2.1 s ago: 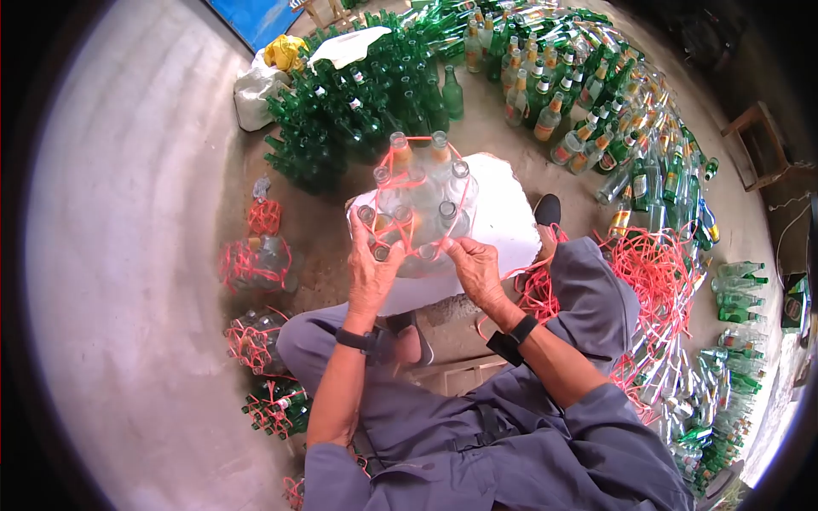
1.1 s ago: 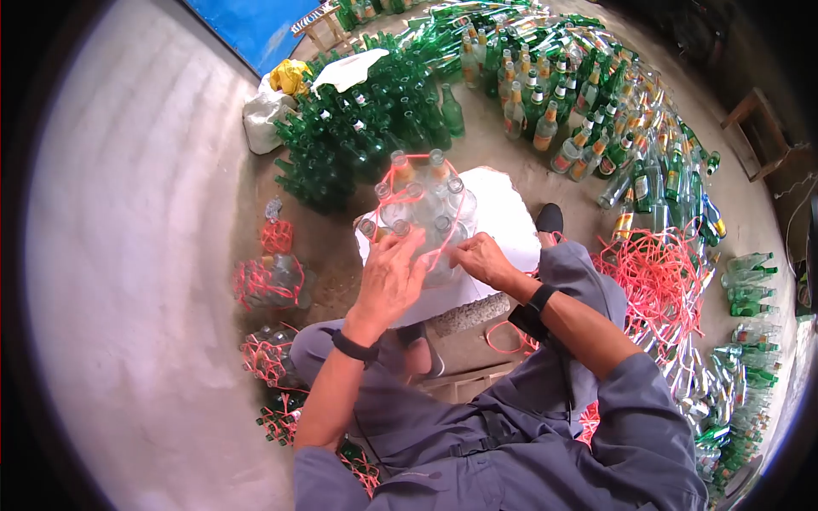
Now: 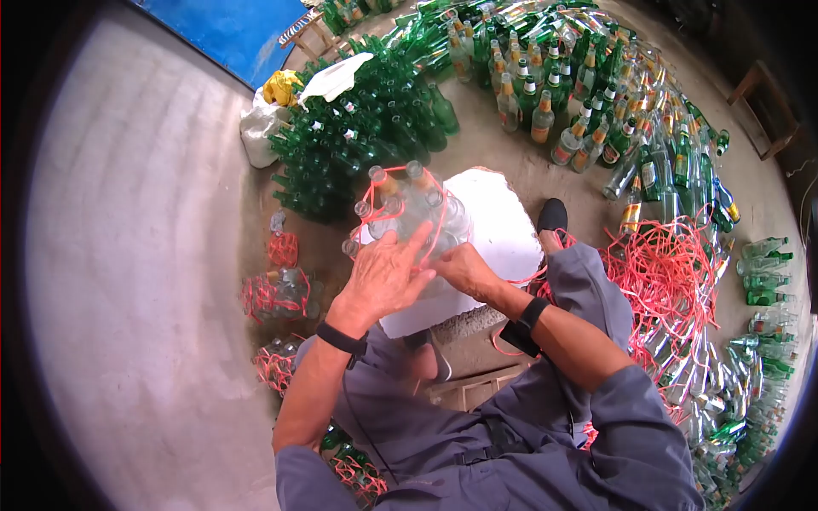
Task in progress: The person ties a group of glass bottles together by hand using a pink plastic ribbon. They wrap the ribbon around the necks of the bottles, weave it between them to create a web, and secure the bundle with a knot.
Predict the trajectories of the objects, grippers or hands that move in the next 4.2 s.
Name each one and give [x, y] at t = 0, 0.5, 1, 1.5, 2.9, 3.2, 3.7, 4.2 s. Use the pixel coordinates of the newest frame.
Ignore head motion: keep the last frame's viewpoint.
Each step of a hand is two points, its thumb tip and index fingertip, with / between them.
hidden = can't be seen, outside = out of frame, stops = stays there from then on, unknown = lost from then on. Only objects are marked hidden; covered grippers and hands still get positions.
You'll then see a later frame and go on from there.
bundle of clear glass bottles: [412, 225] [414, 220] [411, 232] [408, 232] [402, 234] [397, 236] [390, 237] [389, 234]
pink plastic ribbon: [428, 258] [416, 266] [410, 264] [408, 258] [440, 260] [438, 256] [397, 234] [429, 229]
left hand: [426, 273]/[424, 222] [396, 270]/[409, 233] [369, 255]/[373, 244] [366, 236]/[372, 233] [420, 281]/[411, 233] [415, 280]/[406, 235] stops
right hand: [425, 264]/[443, 277] [426, 267]/[437, 275] [427, 269]/[443, 275] [429, 262]/[436, 266] [463, 263]/[480, 270] [460, 259]/[477, 266] [414, 248]/[416, 242] [433, 224]/[444, 223]

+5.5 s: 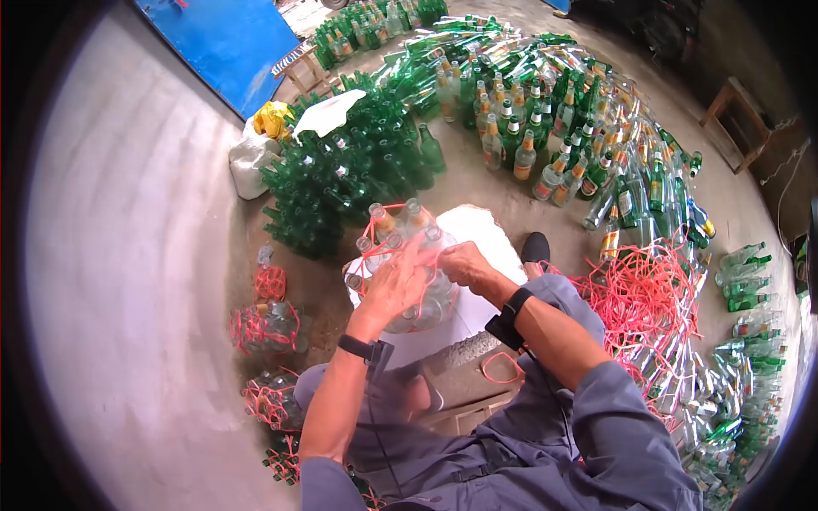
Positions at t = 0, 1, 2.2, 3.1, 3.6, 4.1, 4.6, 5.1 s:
pink plastic ribbon: [431, 255] [429, 264] [419, 259] [421, 256] [442, 266] [452, 260] [453, 258] [426, 234]
left hand: [420, 269]/[422, 236] [412, 266]/[421, 230] [381, 254]/[386, 241] [381, 232]/[384, 229] [426, 271]/[413, 241] [433, 281]/[421, 246] stops
right hand: [433, 260]/[436, 270] [436, 266]/[440, 274] [443, 259]/[453, 266] [441, 260]/[450, 272] [456, 269]/[462, 283] [469, 264]/[478, 272] [473, 264]/[488, 273] [437, 227]/[437, 227]

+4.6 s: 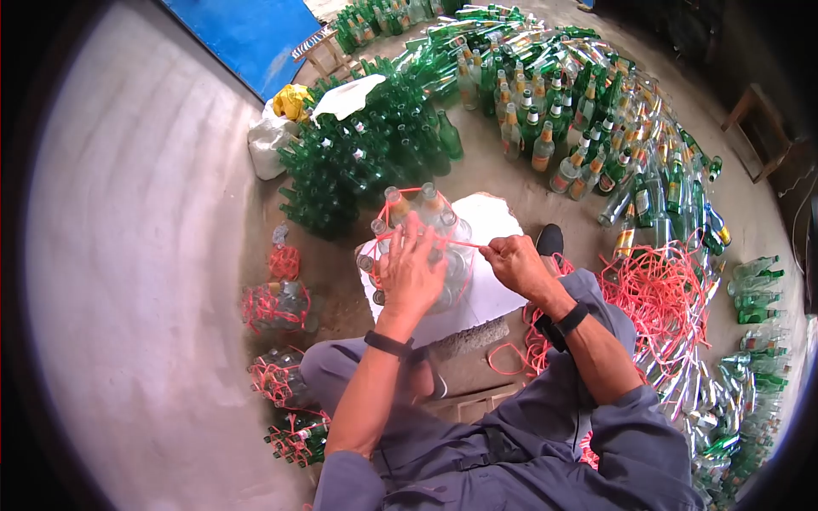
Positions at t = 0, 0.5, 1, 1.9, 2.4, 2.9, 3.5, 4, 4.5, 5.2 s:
pink plastic ribbon: [463, 244] [437, 218] [448, 217] [430, 235] [426, 273] [431, 276] [429, 275] [440, 277] [443, 272] [450, 272]
left hand: [443, 265]/[431, 230] [440, 264]/[431, 230] [437, 267]/[427, 231] [423, 324]/[368, 301] [354, 252]/[347, 235] [369, 273]/[344, 259] [362, 236]/[351, 222] [400, 282]/[392, 263] [449, 289]/[448, 244] [447, 281]/[465, 243]
right hand: [483, 251]/[497, 261] [448, 212]/[448, 212] [447, 205]/[448, 209] [452, 208]/[459, 222] [452, 272]/[446, 273] [451, 274]/[444, 273] [444, 278]/[440, 278] [457, 278]/[457, 284] [446, 275]/[449, 290] [443, 274]/[446, 293]

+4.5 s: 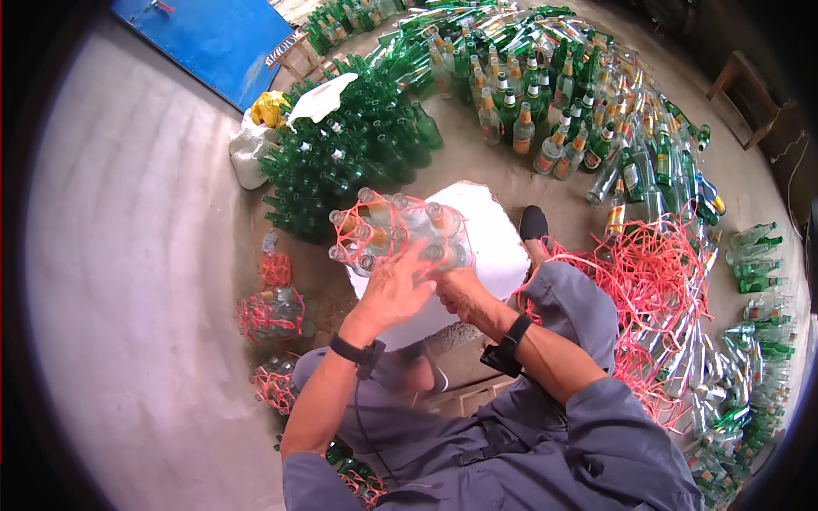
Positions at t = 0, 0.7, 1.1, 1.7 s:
left hand: [430, 284]/[425, 238] [427, 277]/[441, 236] [417, 268]/[430, 232] [379, 249]/[380, 242]

